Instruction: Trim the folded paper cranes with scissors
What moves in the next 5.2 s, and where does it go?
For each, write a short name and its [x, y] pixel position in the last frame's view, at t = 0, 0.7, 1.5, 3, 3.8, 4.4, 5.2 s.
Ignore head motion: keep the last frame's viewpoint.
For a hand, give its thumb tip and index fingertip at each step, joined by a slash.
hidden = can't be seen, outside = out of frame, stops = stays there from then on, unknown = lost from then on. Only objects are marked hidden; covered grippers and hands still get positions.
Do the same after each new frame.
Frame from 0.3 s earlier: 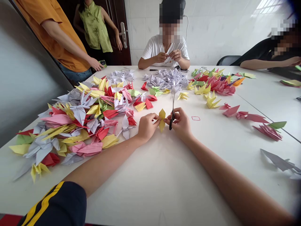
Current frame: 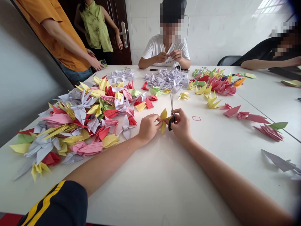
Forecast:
black-handled scissors: [172, 113] [172, 112] [175, 111] [174, 111] [166, 118] [164, 121] [164, 122]
yellow paper crane: [164, 121] [164, 119] [163, 118] [162, 117] [150, 111] stops
left hand: [161, 121]/[162, 123] [162, 121]/[162, 123] [163, 118]/[158, 120] [168, 120]/[164, 117] [153, 114]/[151, 116] [151, 117]/[150, 117] [150, 115]/[148, 109]
right hand: [165, 120]/[172, 116] [167, 119]/[173, 115] [165, 118]/[174, 114] [165, 119]/[173, 114] [162, 126]/[169, 122] [162, 128]/[169, 125] [162, 129]/[169, 125]

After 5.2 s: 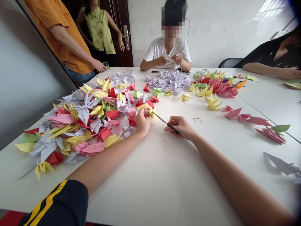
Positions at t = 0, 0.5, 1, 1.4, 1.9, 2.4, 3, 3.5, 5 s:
yellow paper crane: [152, 112] [152, 111] [151, 111] [151, 111] [151, 111] [152, 111] [152, 114] [150, 113] [146, 105]
left hand: [152, 116]/[150, 110] [150, 115]/[150, 110] [149, 114]/[150, 110] [149, 115]/[149, 108] [149, 115]/[149, 109] [148, 115]/[149, 105] [148, 116]/[152, 112] [148, 115]/[149, 112] [148, 107]/[145, 106]

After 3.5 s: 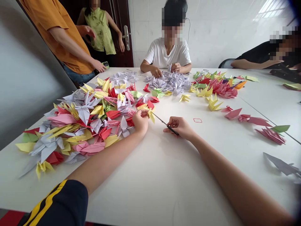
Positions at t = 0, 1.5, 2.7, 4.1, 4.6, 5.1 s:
black-handled scissors: [166, 124] [168, 120] [168, 120] [193, 109] [178, 110] [176, 110]
yellow paper crane: [150, 113] [147, 105] [149, 106] [191, 98] stops
left hand: [148, 115]/[149, 112] [148, 107]/[145, 107] [150, 108]/[146, 106] [158, 120]/[160, 119] [163, 123]/[166, 123] [153, 121]/[156, 115]
right hand: [163, 131]/[170, 128] [168, 126]/[170, 122] [167, 125]/[171, 122] [191, 109]/[194, 111] [179, 115]/[182, 112] [176, 115]/[179, 111]

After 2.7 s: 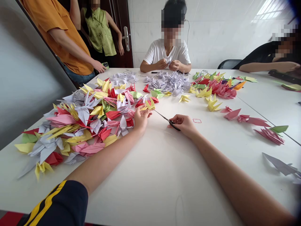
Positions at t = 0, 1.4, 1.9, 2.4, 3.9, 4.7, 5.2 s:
black-handled scissors: [168, 121] [193, 110] [178, 110] [175, 110] [176, 109] [177, 109] [182, 106]
yellow paper crane: [149, 106] [191, 99] stops
yellow paper crane: [101, 95] [101, 95] [101, 95] [101, 95] [101, 95] [105, 85] [167, 118]
left hand: [149, 109]/[146, 106] [157, 120]/[160, 119] [163, 124]/[166, 123] [153, 121]/[156, 116] [97, 90]/[98, 88] [104, 84]/[101, 84] [165, 119]/[168, 118]
right hand: [167, 125]/[170, 122] [190, 109]/[194, 112] [178, 115]/[181, 112] [175, 115]/[178, 112] [177, 114]/[179, 111] [179, 113]/[180, 110] [178, 113]/[179, 108]

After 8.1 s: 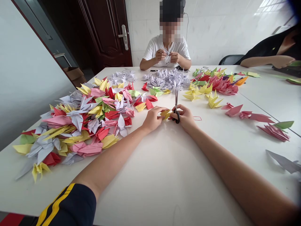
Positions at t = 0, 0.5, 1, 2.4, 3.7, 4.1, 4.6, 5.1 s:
black-handled scissors: [176, 106] [178, 106] [178, 106] [186, 102] [171, 110] [167, 114] [166, 114] [165, 116]
yellow paper crane: [166, 114] [168, 113] [168, 113] [171, 110] [157, 110] [152, 105] stops
left hand: [164, 116]/[169, 110] [165, 116]/[166, 109] [168, 113]/[167, 107] [164, 112]/[166, 105] [159, 110]/[156, 109] [152, 107]/[151, 107] stops
right hand: [169, 114]/[173, 111] [171, 114]/[175, 110] [171, 114]/[175, 109] [176, 110]/[180, 107] [169, 114]/[173, 112] [167, 116]/[170, 115] [167, 117]/[170, 117] [165, 119]/[167, 119]

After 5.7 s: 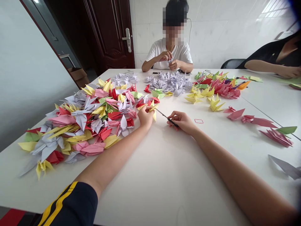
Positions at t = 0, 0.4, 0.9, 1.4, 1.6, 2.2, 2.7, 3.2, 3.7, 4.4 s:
left hand: [153, 110]/[153, 109] [154, 110]/[153, 109] [154, 110]/[153, 109] [153, 110]/[153, 108] [152, 108]/[153, 108] [153, 109]/[152, 107] [151, 109]/[150, 107] [150, 110]/[150, 109] [149, 112]/[151, 110] [147, 111]/[147, 109]

